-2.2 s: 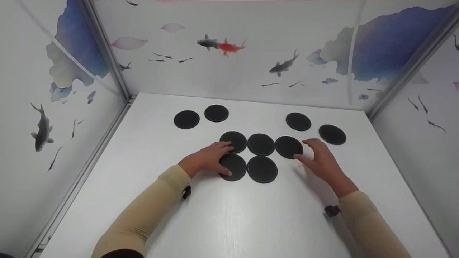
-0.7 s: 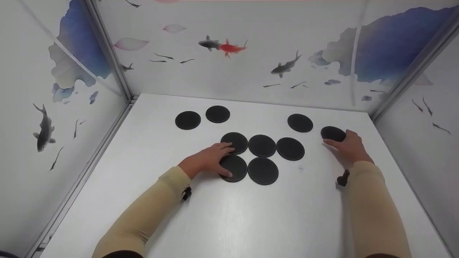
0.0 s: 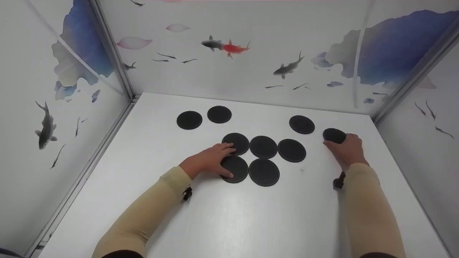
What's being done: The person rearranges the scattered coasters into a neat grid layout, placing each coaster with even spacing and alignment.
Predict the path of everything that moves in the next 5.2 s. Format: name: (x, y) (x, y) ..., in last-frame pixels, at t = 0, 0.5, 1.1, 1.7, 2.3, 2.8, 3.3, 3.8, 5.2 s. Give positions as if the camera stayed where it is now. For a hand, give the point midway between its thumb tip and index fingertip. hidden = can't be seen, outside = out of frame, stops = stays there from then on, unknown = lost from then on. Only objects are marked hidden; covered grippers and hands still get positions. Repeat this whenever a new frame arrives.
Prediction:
round black coaster: (336, 137) (335, 137) (336, 137) (333, 140) (326, 145) (317, 150) (309, 160) (302, 168) (297, 176)
right hand: (338, 139) (337, 140) (338, 140) (335, 143) (328, 147) (319, 151) (310, 161) (305, 169) (299, 176)

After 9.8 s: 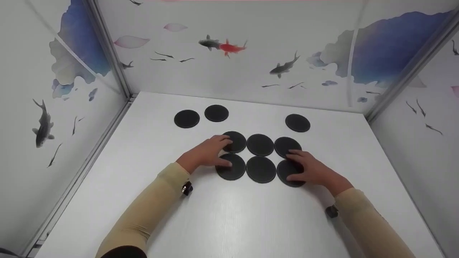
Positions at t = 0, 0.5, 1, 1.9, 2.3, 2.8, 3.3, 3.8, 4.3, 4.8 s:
round black coaster: (186, 119) (186, 119) (187, 118) (188, 118) (189, 118) (189, 118) (188, 120) (190, 122) (195, 128) (202, 136)
left hand: (235, 153) (205, 123) (190, 119) (191, 121) (193, 120) (193, 120) (192, 121) (192, 124) (198, 131) (205, 139)

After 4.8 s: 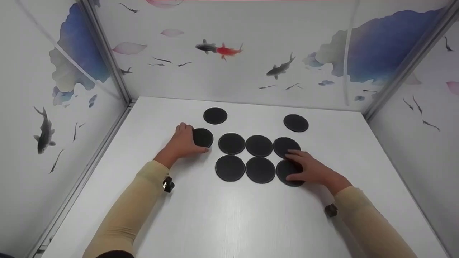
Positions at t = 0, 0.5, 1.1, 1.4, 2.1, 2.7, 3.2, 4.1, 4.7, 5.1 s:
round black coaster: (201, 138) (208, 147) (218, 162) (222, 167) (229, 183) (231, 193) (231, 198) stops
left hand: (204, 141) (212, 149) (222, 164) (225, 169) (234, 183) (235, 192) (235, 198) stops

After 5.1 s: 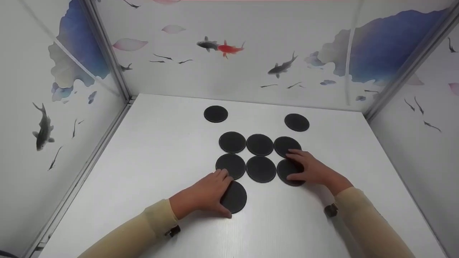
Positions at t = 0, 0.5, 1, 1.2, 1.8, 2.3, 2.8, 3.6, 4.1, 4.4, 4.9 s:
left hand: (236, 197) (235, 198) (236, 194) (236, 192) (239, 182) stops

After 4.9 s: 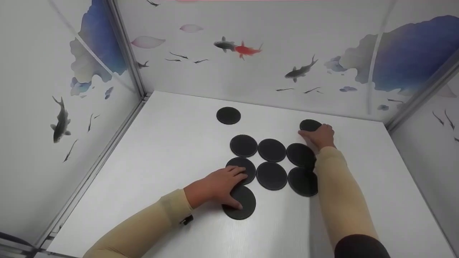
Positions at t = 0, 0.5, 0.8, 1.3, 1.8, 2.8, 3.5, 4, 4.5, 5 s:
round black coaster: (312, 128) (312, 128) (310, 128) (306, 126) (304, 130) (294, 149) (286, 166) (280, 180) (276, 194) (273, 203)
right hand: (314, 130) (314, 131) (312, 131) (306, 132) (306, 134) (296, 149) (289, 166) (283, 180) (279, 192) (275, 201)

